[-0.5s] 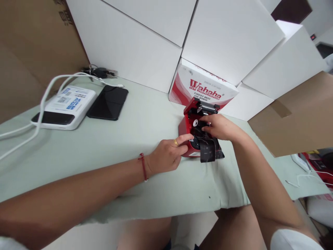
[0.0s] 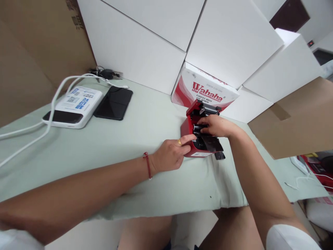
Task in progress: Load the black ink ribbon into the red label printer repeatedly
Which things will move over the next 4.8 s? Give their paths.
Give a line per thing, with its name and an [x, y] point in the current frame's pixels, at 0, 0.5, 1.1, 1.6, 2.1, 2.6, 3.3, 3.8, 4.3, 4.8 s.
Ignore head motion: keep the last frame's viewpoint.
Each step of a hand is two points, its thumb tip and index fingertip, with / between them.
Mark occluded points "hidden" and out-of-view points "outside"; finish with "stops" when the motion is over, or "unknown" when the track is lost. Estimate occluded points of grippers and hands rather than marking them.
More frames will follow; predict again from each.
black ink ribbon roll: [202, 131] [202, 131] [202, 132] [202, 129] [204, 136] [209, 142] [209, 142] [206, 144] [209, 145] [209, 145]
left hand: [179, 152]/[184, 155] [179, 152]/[185, 155] [179, 152]/[184, 156] [179, 152]/[185, 155] [179, 152]/[185, 155] [180, 151]/[186, 153] [180, 149]/[188, 152] [177, 153]/[186, 154] [178, 154]/[186, 149] [179, 166]/[191, 165]
right hand: [202, 130]/[196, 126] [203, 132]/[197, 129] [204, 132]/[196, 128] [204, 129]/[197, 123] [204, 125]/[197, 125] [214, 113]/[205, 115] [216, 133]/[204, 133] [213, 150]/[209, 138] [218, 148]/[210, 135] [221, 164]/[222, 144]

